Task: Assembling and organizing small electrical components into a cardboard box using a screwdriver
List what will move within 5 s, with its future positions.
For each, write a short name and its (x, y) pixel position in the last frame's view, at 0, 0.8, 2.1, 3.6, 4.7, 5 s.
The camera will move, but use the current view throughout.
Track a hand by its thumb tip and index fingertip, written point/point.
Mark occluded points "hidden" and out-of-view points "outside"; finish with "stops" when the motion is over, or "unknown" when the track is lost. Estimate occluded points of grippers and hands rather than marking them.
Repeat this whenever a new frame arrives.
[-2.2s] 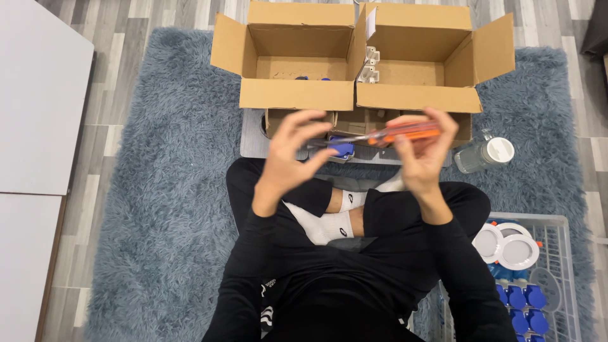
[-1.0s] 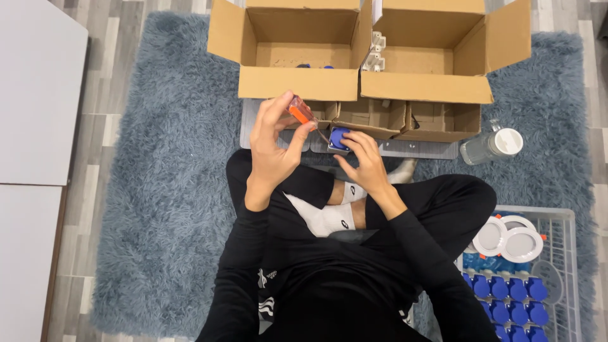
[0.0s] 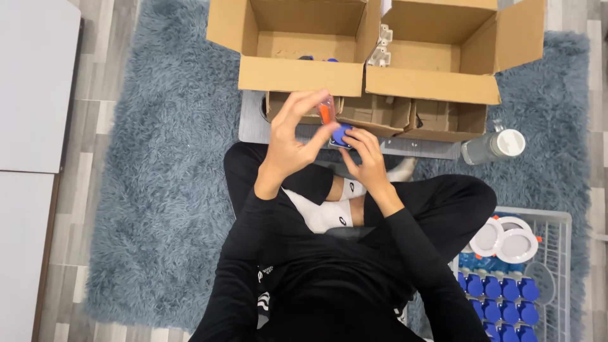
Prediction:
orange-handled screwdriver: (328, 116) (335, 118) (339, 119) (340, 127) stops
left hand: (338, 123)/(326, 89) (349, 124)/(345, 94) (342, 123)/(349, 93) (350, 135)/(352, 105) (342, 127)/(355, 104) (351, 132)/(354, 105)

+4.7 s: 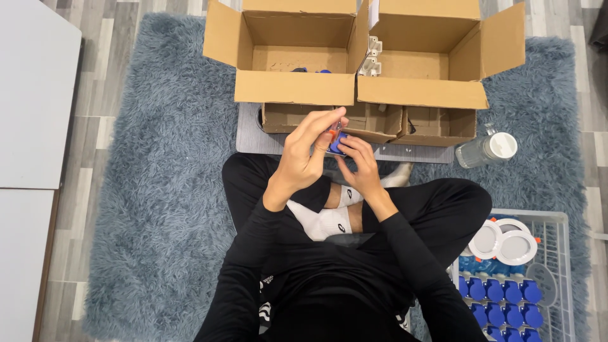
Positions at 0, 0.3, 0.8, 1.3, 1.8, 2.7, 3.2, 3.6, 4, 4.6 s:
orange-handled screwdriver: (335, 131) (334, 131) (333, 131) (333, 130) (332, 126) (329, 128) (329, 128) (330, 127) (329, 124) (273, 106)
left hand: (334, 133)/(345, 110) (343, 138)/(344, 111) (343, 137)/(343, 110) (340, 136)/(344, 110) (335, 132)/(342, 107) (331, 129)/(342, 107) (331, 132)/(339, 106) (331, 129)/(341, 106) (333, 131)/(335, 104) (285, 113)/(244, 89)

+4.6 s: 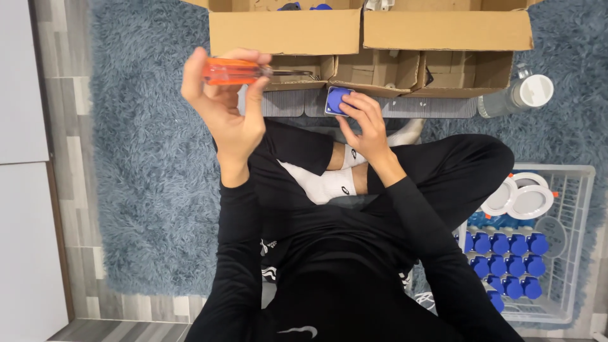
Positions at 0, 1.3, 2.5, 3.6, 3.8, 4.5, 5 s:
orange-handled screwdriver: (252, 72) (215, 106) (259, 127) (264, 127) (257, 125) (246, 98) (280, 72)
left hand: (269, 78)/(209, 53) (235, 105)/(157, 98) (263, 129)/(193, 107) (268, 130)/(199, 105) (264, 127)/(188, 103) (259, 100)/(183, 63) (295, 82)/(245, 36)
right hand: (338, 117)/(341, 106) (334, 123)/(337, 110) (347, 130)/(348, 122) (345, 132)/(347, 125) (338, 137)/(346, 110) (325, 116)/(323, 112) (328, 118)/(334, 120)

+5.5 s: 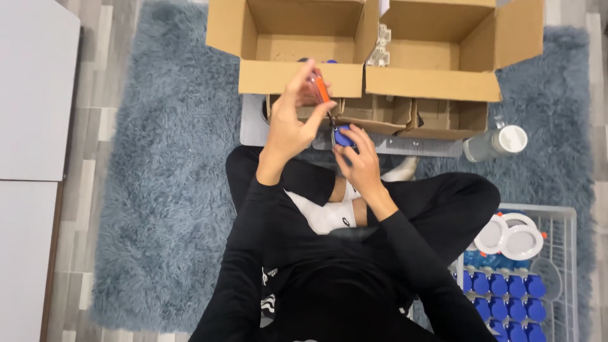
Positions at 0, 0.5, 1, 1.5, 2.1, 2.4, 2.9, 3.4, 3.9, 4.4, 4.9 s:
left hand: (332, 107)/(311, 63) (343, 102)/(333, 67) (341, 103)/(333, 67) (338, 101)/(330, 66) (343, 105)/(333, 69) (329, 100)/(333, 70) (331, 99)/(333, 68) (327, 97)/(333, 68) (332, 99)/(334, 68) (329, 98)/(335, 70) (325, 96)/(329, 65)

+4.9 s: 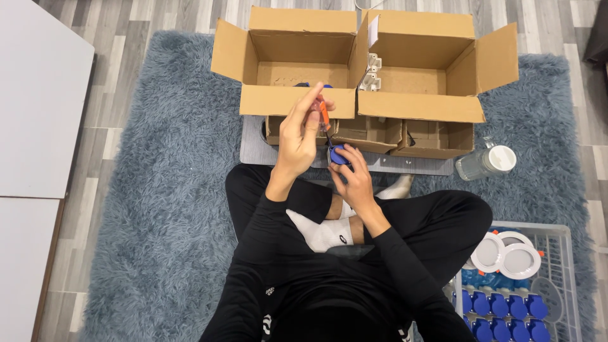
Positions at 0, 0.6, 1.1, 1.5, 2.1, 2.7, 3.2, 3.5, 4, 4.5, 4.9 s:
left hand: (320, 113)/(324, 85) (332, 117)/(327, 87) (334, 119)/(324, 87) (328, 117)/(324, 86) (333, 119)/(325, 89) (329, 116)/(325, 87) (332, 118)/(324, 88) (328, 117)/(324, 88) (320, 115)/(321, 87) stops

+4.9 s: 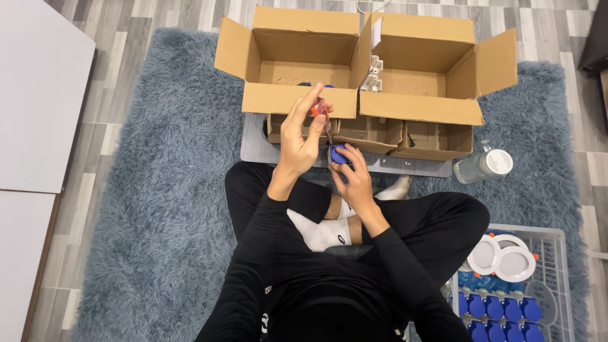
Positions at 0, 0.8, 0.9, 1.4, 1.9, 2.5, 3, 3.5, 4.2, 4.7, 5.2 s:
orange-handled screwdriver: (321, 114) (323, 112) (324, 112) (323, 111) (323, 111) (321, 111) (321, 112) (319, 111) (306, 134) (340, 239) hidden
left hand: (324, 115)/(322, 85) (335, 118)/(322, 82) (337, 118)/(322, 81) (331, 115)/(323, 82) (328, 113)/(321, 83) (325, 115)/(323, 85) (331, 117)/(322, 86) (324, 115)/(319, 85) (317, 145)/(300, 106) (347, 250)/(350, 238) (328, 255)/(327, 251)
right hand: (330, 164)/(332, 164) (330, 164)/(332, 163) (329, 164)/(332, 163) (329, 164)/(331, 163) (329, 164)/(332, 163) (329, 164)/(332, 163) (329, 164)/(331, 163) (330, 164)/(332, 164) (329, 164)/(332, 163) (339, 164)/(344, 154) (331, 164)/(351, 143)

